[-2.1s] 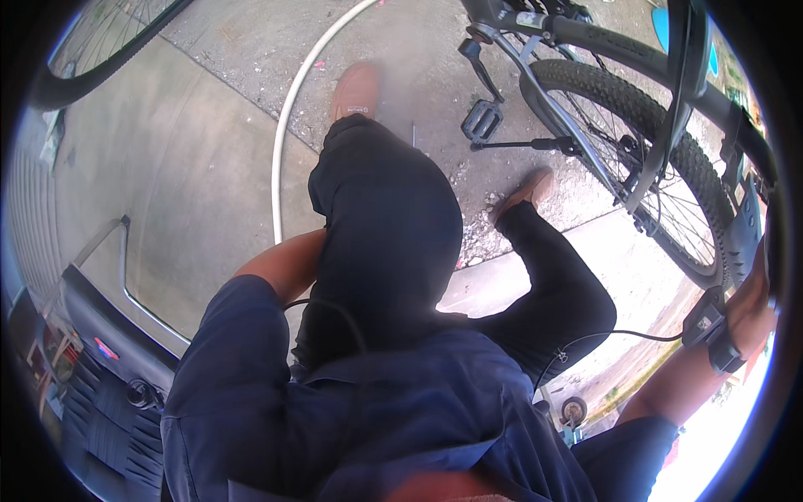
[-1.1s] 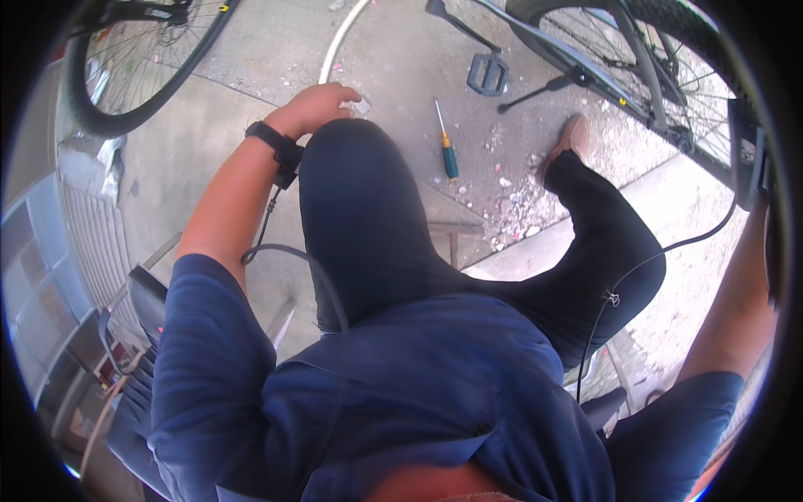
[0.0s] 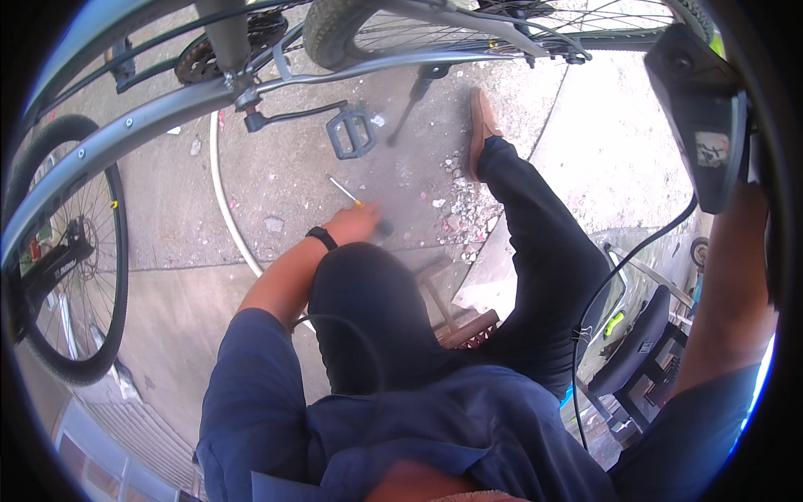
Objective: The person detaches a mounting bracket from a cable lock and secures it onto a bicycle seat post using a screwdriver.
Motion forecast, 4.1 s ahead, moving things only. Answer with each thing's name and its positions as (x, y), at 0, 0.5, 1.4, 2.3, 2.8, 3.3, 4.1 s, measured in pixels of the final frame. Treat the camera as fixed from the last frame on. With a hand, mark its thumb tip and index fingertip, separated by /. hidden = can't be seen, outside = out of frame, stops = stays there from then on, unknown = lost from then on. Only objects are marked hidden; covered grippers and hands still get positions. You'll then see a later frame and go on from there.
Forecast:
green and yellow screwdriver: (360, 206) (352, 204) (339, 202) (219, 246) (240, 414) (250, 427) hidden

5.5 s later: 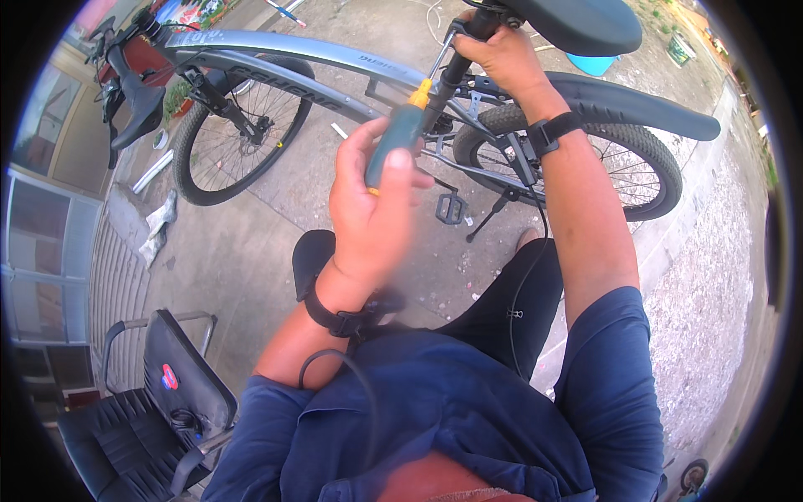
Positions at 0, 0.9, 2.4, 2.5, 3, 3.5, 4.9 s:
left hand: (409, 157)/(385, 126) (387, 150)/(360, 123) (388, 165)/(370, 136) (389, 158)/(375, 128) (387, 166)/(357, 132) (384, 155)/(354, 126) (390, 163)/(380, 132)

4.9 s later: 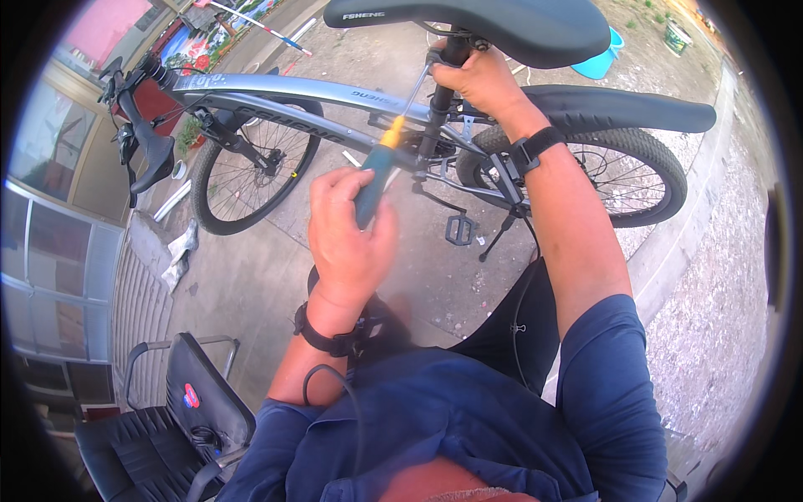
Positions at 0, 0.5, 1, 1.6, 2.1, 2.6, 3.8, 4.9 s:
green and yellow screwdriver: (389, 143) (399, 152) (357, 179) (305, 236) (258, 287) (259, 260) (269, 261) (283, 275)
left hand: (379, 197)/(364, 170) (381, 181)/(392, 167) (347, 206)/(352, 187) (307, 267)/(309, 240) (277, 333)/(265, 320) (224, 418)/(218, 418) (206, 411)/(207, 410) (276, 298)/(285, 296)
right hand: (434, 72)/(439, 56) (435, 72)/(438, 57) (439, 76)/(438, 56) (460, 157)/(466, 153) (247, 291)/(260, 295) (249, 261)/(265, 272) (259, 262)/(274, 273) (289, 311)/(274, 296)

